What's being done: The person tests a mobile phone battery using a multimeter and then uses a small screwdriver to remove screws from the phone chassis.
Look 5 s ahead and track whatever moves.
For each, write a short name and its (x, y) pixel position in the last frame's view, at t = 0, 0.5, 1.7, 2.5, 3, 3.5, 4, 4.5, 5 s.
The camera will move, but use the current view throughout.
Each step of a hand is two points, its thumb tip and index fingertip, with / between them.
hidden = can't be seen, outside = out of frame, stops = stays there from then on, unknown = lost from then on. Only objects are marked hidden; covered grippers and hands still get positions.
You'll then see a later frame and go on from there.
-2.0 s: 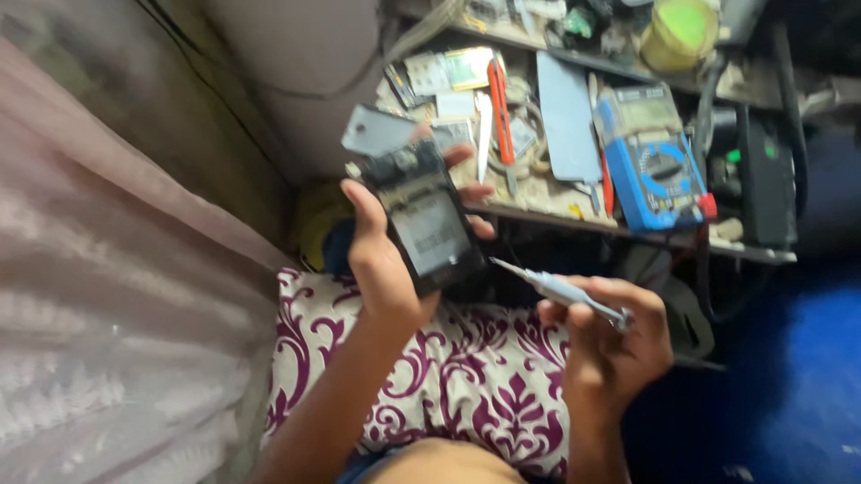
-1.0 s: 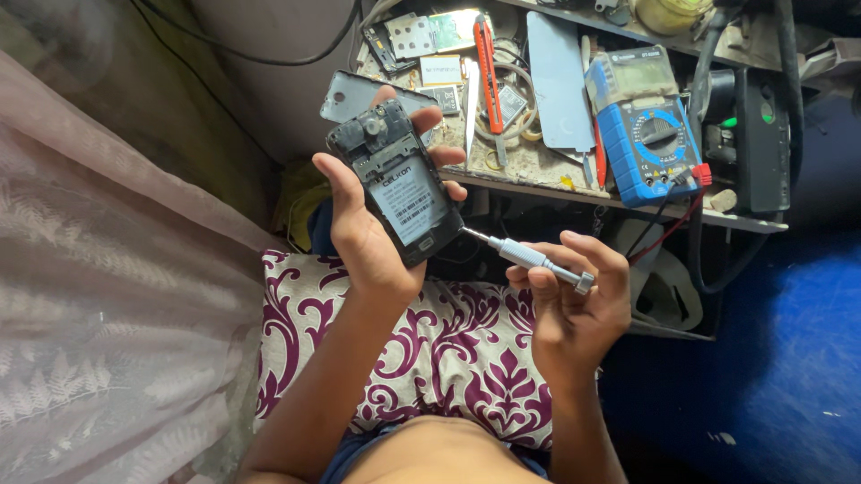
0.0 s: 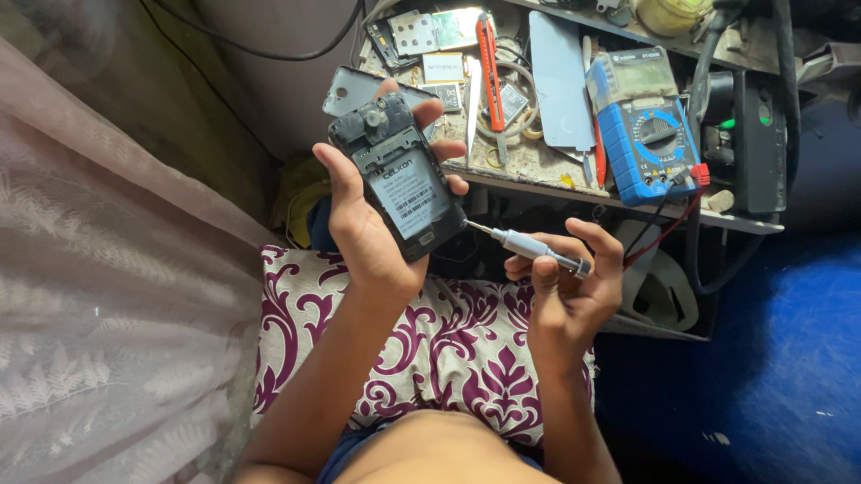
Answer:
black phone with back cover off: (400, 176) (398, 177) (405, 178) (421, 200) (421, 210) (425, 208) (431, 207) (443, 211) (440, 207)
small silver precision screwdriver: (529, 247) (529, 247) (520, 249) (528, 257) (524, 261) (529, 259) (526, 264) (533, 271) (527, 271)
left hand: (309, 147)/(386, 85) (309, 149)/(383, 84) (325, 162)/(395, 91) (358, 189)/(417, 116) (363, 197)/(418, 120) (363, 196)/(418, 120) (377, 194)/(428, 125) (388, 193)/(443, 133) (391, 191)/(441, 130)
right hand: (542, 257)/(571, 222) (542, 259)/(573, 225) (534, 252)/(532, 239) (508, 238)/(527, 232) (499, 263)/(517, 244) (506, 252)/(522, 241) (500, 267)/(519, 238) (513, 279)/(522, 262) (507, 271)/(520, 257)

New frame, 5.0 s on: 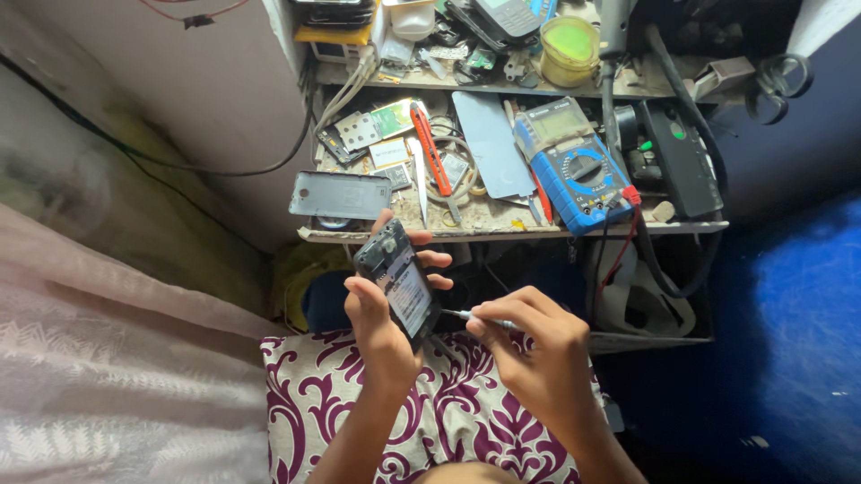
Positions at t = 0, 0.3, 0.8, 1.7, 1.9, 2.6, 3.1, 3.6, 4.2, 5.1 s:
black phone with back cover off: (398, 282) (393, 285) (382, 283) (360, 279) (357, 281) (366, 281) (373, 289) (357, 311) (367, 308) (389, 321)
small silver precision screwdriver: (490, 321) (484, 318) (479, 313) (459, 302) (455, 307) (461, 306) (464, 313) (454, 331) (456, 338) (460, 341)
left hand: (349, 281)/(389, 214) (342, 280)/(383, 213) (331, 282)/(371, 210) (302, 284)/(341, 208) (302, 285)/(340, 209) (324, 291)/(349, 212) (339, 301)/(360, 222) (317, 336)/(343, 247) (332, 329)/(363, 254) (370, 348)/(381, 269)
right hand: (472, 325)/(480, 310) (472, 329)/(477, 310) (467, 301)/(473, 295) (456, 286)/(451, 281) (448, 317)/(441, 292) (448, 304)/(453, 288) (452, 304)/(456, 298) (442, 328)/(449, 317) (445, 342)/(452, 323) (451, 347)/(450, 331)

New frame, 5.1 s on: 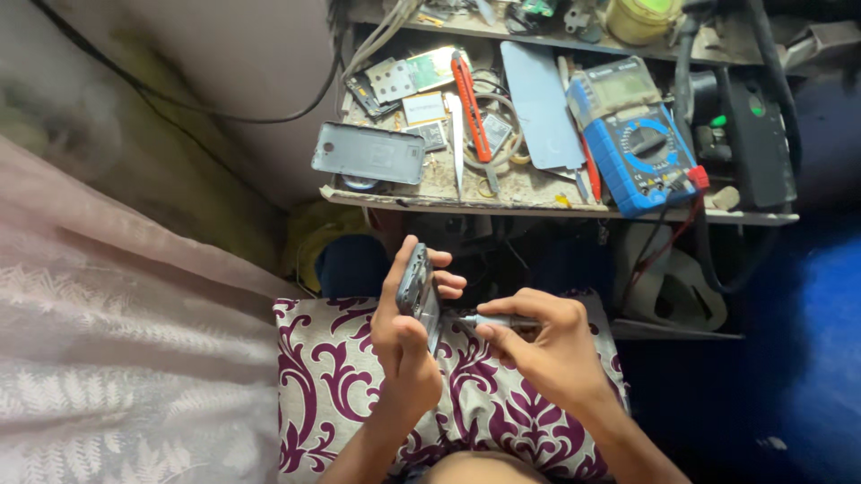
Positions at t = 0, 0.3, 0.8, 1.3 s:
black phone with back cover off: (421, 298) (443, 299) (425, 302) (438, 313)
small silver precision screwdriver: (491, 321) (495, 320) (503, 309) (503, 316)
left hand: (402, 329)/(413, 240) (438, 344)/(435, 249) (406, 349)/(405, 243) (427, 372)/(420, 261)
right hand: (481, 328)/(480, 311) (492, 315)/(487, 320) (493, 320)/(493, 295) (502, 294)/(492, 291)

